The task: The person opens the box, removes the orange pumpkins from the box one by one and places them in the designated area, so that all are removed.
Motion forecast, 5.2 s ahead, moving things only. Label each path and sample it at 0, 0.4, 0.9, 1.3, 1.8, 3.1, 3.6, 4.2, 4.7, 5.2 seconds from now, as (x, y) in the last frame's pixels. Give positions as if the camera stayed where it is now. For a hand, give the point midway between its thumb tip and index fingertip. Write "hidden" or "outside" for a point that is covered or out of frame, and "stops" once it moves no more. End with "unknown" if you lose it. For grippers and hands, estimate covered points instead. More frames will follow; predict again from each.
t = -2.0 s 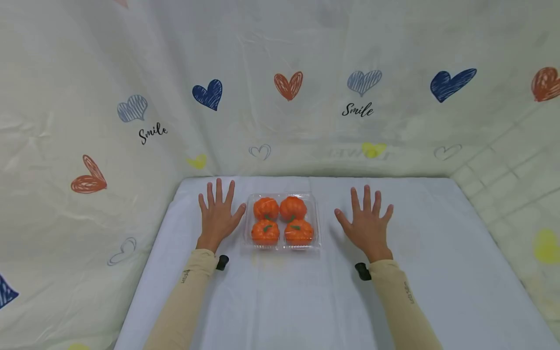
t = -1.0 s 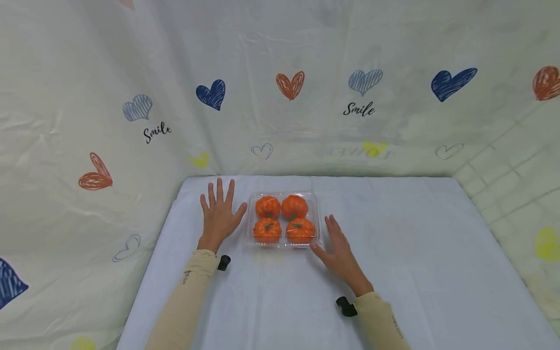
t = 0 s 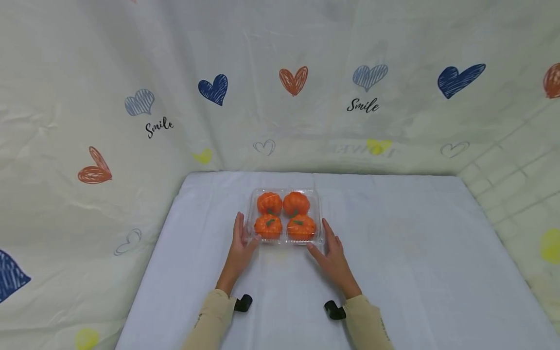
left hand: (257, 224) (263, 229) (258, 231) (256, 233) (256, 233) (251, 181) (258, 168) (261, 178) (260, 183) (263, 221)

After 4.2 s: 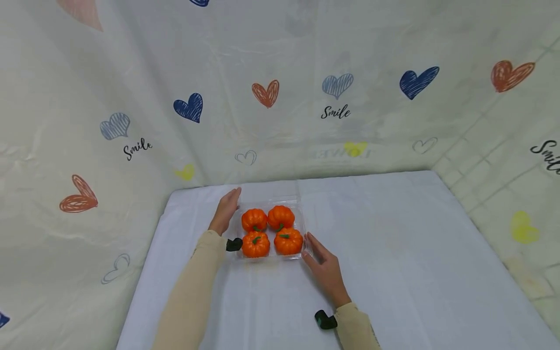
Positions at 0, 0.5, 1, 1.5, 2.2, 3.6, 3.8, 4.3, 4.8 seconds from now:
left hand: (244, 189) (243, 194) (248, 231) (252, 239) stops
right hand: (312, 242) (312, 243) (311, 243) (312, 243) (316, 237) (279, 209) (280, 215) (283, 214) (285, 207)

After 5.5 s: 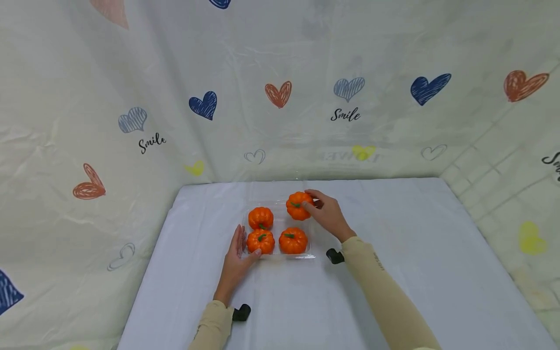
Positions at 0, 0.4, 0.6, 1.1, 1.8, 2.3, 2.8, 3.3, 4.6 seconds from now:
small orange pumpkin: (299, 205) (312, 205) (319, 205) (328, 211) (326, 219) stops
right hand: (311, 198) (325, 196) (332, 196) (342, 202) (341, 209) (339, 209) (342, 207) (347, 201) (313, 207)

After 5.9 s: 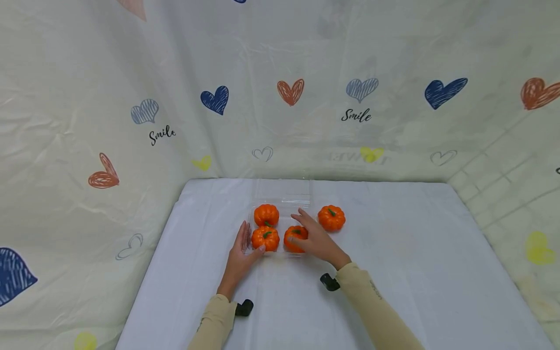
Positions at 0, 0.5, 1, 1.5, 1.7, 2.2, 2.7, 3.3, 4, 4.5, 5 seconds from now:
small orange pumpkin: (297, 239) (296, 239) (294, 239) (293, 237) (293, 236) (297, 230) (305, 228) (320, 229) (334, 235) (334, 241) (334, 242)
right hand: (297, 228) (297, 233) (291, 240) (293, 237) (294, 234) (299, 228) (307, 225) (322, 225) (339, 231) (337, 236) (337, 239)

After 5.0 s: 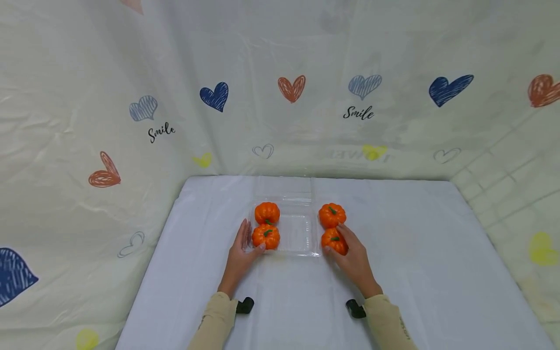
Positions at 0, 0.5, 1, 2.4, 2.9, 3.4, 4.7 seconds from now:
small orange pumpkin: (267, 214) (267, 214) (267, 214) (267, 214) (267, 214) (267, 213) (279, 201)
right hand: (338, 237) (338, 238) (341, 229) (292, 196) (272, 203) (269, 212) (287, 197)

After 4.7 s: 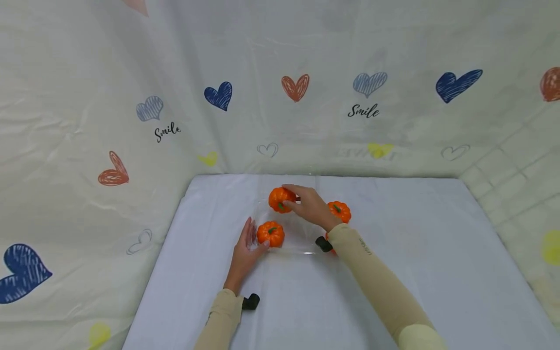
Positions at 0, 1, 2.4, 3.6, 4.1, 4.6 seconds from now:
small orange pumpkin: (282, 200) (310, 195) (359, 206) (367, 217) stops
right hand: (289, 196) (321, 190) (377, 199) (385, 212) (387, 213) (396, 201)

